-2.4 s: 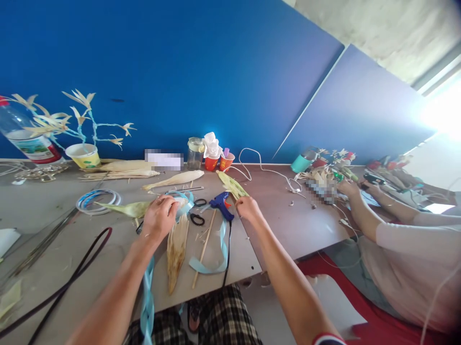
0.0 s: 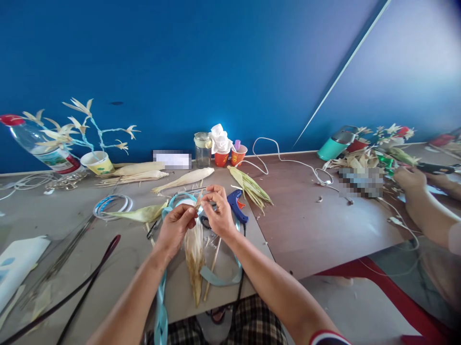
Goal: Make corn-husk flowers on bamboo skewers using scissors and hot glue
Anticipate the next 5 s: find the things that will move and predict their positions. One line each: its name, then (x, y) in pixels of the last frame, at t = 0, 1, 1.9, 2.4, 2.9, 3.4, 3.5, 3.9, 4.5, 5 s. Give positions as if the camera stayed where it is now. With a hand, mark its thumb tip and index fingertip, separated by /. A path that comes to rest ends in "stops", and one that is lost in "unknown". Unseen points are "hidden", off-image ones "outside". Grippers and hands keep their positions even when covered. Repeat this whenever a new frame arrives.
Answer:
right hand: (204, 202)/(202, 203) (204, 201)/(202, 204) (205, 201)/(203, 203) (206, 201)/(204, 203) (200, 204)/(199, 207) (196, 207)/(197, 207) (196, 206)/(198, 207) (198, 204)/(201, 206) (197, 205)/(199, 206) (201, 202)/(208, 214)

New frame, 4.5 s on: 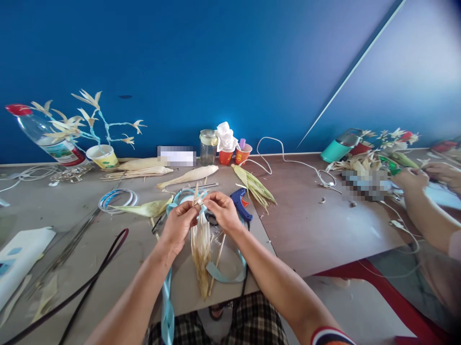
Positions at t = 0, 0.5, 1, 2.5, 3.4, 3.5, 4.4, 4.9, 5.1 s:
right hand: (203, 201)/(205, 202) (207, 199)/(214, 210) (206, 196)/(214, 212) (202, 201)/(208, 212) (205, 200)/(209, 211) (211, 194)/(210, 209) (204, 202)/(204, 204) stops

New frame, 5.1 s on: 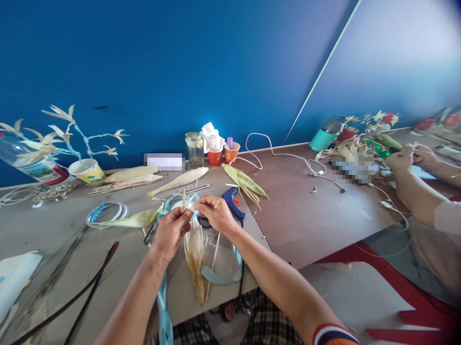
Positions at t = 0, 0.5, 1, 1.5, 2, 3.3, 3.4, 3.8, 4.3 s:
small corn-husk flower: (184, 202) (181, 200) (188, 204) (188, 204) (187, 204) (176, 199) (175, 199) (183, 200) (187, 203)
black-handled scissors: (204, 221) (204, 221) (204, 221) (204, 221) (204, 221) (201, 219) (201, 219) (196, 220) (190, 226)
light blue ribbon spool: (177, 204) (177, 204) (177, 204) (177, 204) (177, 204) (177, 204) (177, 204) (171, 207) (168, 210)
brownish dried corn husk: (195, 259) (195, 259) (195, 259) (195, 259) (195, 259) (195, 259) (195, 259) (193, 264) (178, 277)
left hand: (194, 211)/(187, 218) (186, 206)/(189, 209) (195, 212)/(190, 218) (197, 213)/(189, 221) (194, 213)/(188, 220) (185, 208)/(180, 215) (185, 208)/(180, 215) (191, 210)/(186, 218) (193, 212)/(189, 219)
right hand: (193, 205)/(193, 209) (194, 204)/(195, 208) (194, 207)/(193, 211) (194, 204)/(201, 214) (196, 206)/(196, 213) (204, 219)/(200, 205) (205, 217)/(201, 205) (196, 223)/(193, 213) (189, 230)/(193, 214)

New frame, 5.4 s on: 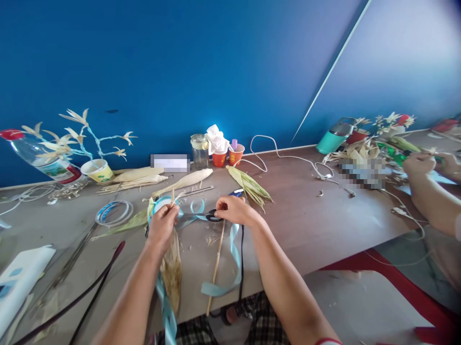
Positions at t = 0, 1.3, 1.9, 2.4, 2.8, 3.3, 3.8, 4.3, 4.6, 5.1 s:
small corn-husk flower: hidden (191, 200) (196, 203) (198, 207) (198, 207) (198, 207) (196, 207) (193, 202) (194, 203) (198, 207)
black-handled scissors: (204, 216) (207, 231) stops
right hand: (215, 214)/(218, 214) (202, 204)/(203, 210) (202, 203)/(201, 208) (202, 204)/(199, 210) (202, 206)/(199, 212) (201, 208)/(198, 213) (199, 208)/(198, 214) (200, 207)/(197, 206) (199, 207)/(197, 208) (201, 209)/(199, 212)

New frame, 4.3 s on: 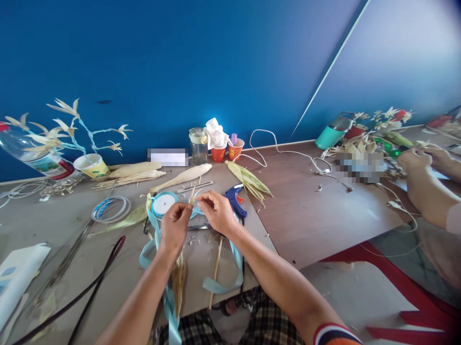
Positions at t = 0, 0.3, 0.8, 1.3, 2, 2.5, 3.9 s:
small corn-husk flower: (193, 197) (195, 198) (198, 202) (196, 201) (177, 193) (172, 190) (176, 193)
blue hot glue gun: (235, 200) (235, 200) (235, 200) (235, 200) (235, 200) (235, 200) (255, 171)
left hand: (193, 205)/(192, 211) (195, 205)/(194, 212) (198, 207)/(198, 211) (197, 206)/(196, 213) (180, 200)/(176, 207) (175, 199)/(171, 205) (179, 200)/(175, 207)
right hand: (200, 202)/(198, 201) (200, 202)/(198, 203) (202, 204)/(199, 207) (201, 204)/(199, 207) (216, 192)/(212, 188) (233, 178)/(235, 171) (265, 184)/(252, 182)

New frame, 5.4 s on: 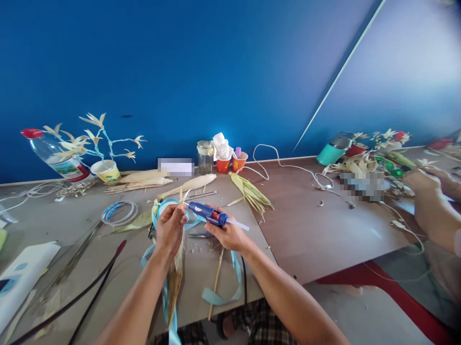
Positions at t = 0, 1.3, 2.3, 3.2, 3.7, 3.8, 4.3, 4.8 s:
small corn-husk flower: (182, 198) (183, 198) (183, 196) (188, 199) (190, 199) (190, 199) (191, 200) (204, 207)
blue hot glue gun: (209, 214) hidden hidden (228, 202) (238, 197) (239, 196) (240, 199) (246, 199)
left hand: (185, 206)/(183, 211) (185, 205)/(184, 210) (185, 206)/(183, 210) (189, 208)/(187, 212) (191, 208)/(189, 211) (192, 209)/(189, 212) (192, 210)/(190, 212) (204, 215)/(200, 218)

